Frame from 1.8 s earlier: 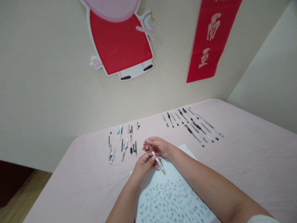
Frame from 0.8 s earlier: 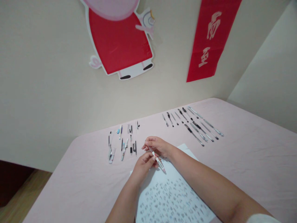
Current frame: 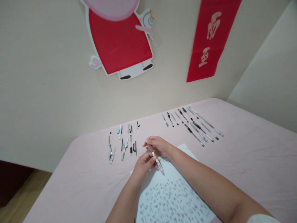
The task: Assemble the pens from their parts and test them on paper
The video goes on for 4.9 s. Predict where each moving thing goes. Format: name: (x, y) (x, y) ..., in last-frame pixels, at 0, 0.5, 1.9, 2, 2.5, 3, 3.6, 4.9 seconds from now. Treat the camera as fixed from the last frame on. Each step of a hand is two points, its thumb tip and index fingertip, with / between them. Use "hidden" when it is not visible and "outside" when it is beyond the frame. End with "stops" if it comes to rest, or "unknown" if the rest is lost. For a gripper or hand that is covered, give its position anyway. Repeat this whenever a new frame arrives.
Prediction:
pink and white pen: (156, 159) (153, 156) (181, 142) (184, 147) (191, 154) (190, 156) (190, 155) (196, 150)
right hand: (145, 142)/(146, 145) (146, 139)/(142, 140) (167, 150)/(169, 150) (170, 154)/(170, 154) (180, 161)/(180, 162) (181, 162)/(179, 163) (181, 162)/(179, 162) (182, 154)/(182, 155)

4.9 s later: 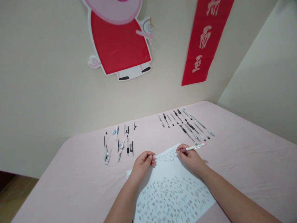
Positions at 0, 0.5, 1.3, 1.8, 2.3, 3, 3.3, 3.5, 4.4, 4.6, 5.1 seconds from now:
pink and white pen: (191, 148) (186, 152) (189, 151) (190, 149) (188, 145) (186, 134) (184, 138) (183, 135) (182, 136) (181, 135) (184, 138)
left hand: (155, 155)/(155, 156) (154, 155)/(155, 156) (154, 155)/(155, 155) (154, 155)/(155, 156) (154, 155)/(155, 156) (155, 155)/(155, 156) (154, 155)/(155, 156) (155, 155)/(155, 156) (155, 155)/(155, 156) (149, 153)/(150, 152) (137, 155)/(136, 148)
right hand: (177, 153)/(177, 154) (177, 159)/(176, 160) (176, 154)/(176, 153) (182, 147)/(178, 137) (183, 142)/(182, 138) (184, 143)/(181, 133) (186, 140)/(182, 135) (187, 139)/(182, 134) (185, 139)/(182, 134) (182, 139)/(179, 132) (159, 148)/(156, 147)

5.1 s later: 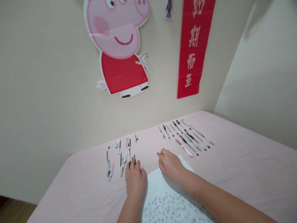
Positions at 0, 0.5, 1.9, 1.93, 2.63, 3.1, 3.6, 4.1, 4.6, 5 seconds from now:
clear pen barrel with black grip: (130, 155) (135, 155) (144, 169) (144, 169) (144, 167) (143, 167) (140, 166) (140, 166) (136, 167) (135, 166)
thin black ink refill: (135, 159) hidden (155, 154) (155, 154) (157, 151) (156, 151) (152, 153) (148, 158) hidden hidden
left hand: (140, 168)/(139, 161) (140, 168)/(143, 162) (143, 171)/(147, 163) (143, 171)/(147, 163) (146, 167)/(149, 164) (146, 167)/(148, 164) (143, 165)/(144, 162) (144, 165)/(145, 162) (140, 163)/(140, 161) (139, 163)/(140, 161)
right hand: (161, 160)/(158, 158) (149, 162)/(147, 163) (154, 154)/(152, 155) (154, 154)/(152, 155) (159, 144)/(158, 148) (159, 144)/(159, 147) (155, 147)/(156, 150) (146, 161)/(144, 162) (149, 160)/(144, 157) (141, 155)/(138, 152)

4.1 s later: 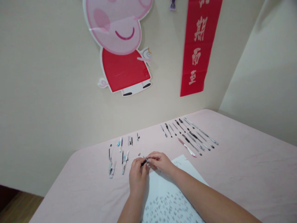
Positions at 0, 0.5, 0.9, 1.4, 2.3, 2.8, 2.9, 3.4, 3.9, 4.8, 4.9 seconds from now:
small gray pen tip cone: (139, 154) (139, 154) (139, 154) (142, 154) (147, 153) (146, 157) (146, 157) (146, 159) stops
right hand: (148, 160)/(146, 161) (151, 158)/(145, 156) (142, 154)/(139, 150) (142, 155)/(140, 156) (148, 154)/(148, 154) (147, 157)/(147, 156) (147, 158)/(146, 157) (146, 160)/(146, 159) (145, 160)/(147, 160) stops

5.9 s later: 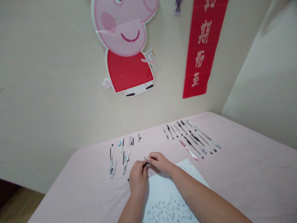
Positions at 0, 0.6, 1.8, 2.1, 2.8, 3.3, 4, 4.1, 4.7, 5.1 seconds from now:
clear pen barrel with black grip: (142, 167) (144, 163) (147, 161) (152, 161) (170, 157) (179, 171) stops
left hand: (146, 166)/(148, 164) (145, 164)/(147, 164) (147, 163)/(148, 166) (146, 166)/(151, 165) (153, 177)/(159, 177) (154, 178)/(161, 180) stops
right hand: (146, 160)/(151, 164) (150, 152)/(150, 154) (151, 159)/(143, 154) (155, 153)/(150, 148) (160, 163)/(159, 166) (172, 178)/(170, 180) stops

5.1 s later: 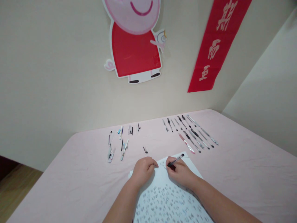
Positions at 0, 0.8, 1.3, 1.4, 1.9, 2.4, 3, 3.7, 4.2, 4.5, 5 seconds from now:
clear pen cap with black clip: (145, 149) (145, 149) (145, 149) (145, 149) (144, 150) (146, 158) (152, 154) (157, 157) (159, 159) stops
left hand: (151, 166)/(158, 168) (151, 166)/(158, 168) (148, 162)/(154, 161) (146, 159)/(152, 157) (145, 156)/(149, 150) (147, 157)/(150, 157) (149, 157)/(151, 153) (155, 160)/(155, 155) (157, 162)/(155, 159) stops
right hand: (170, 168)/(167, 170) (170, 168)/(168, 169) (169, 166)/(168, 166) (169, 166)/(168, 166) (168, 163)/(165, 163) (168, 159)/(162, 157) (170, 155)/(167, 156) (171, 153)/(167, 156) stops

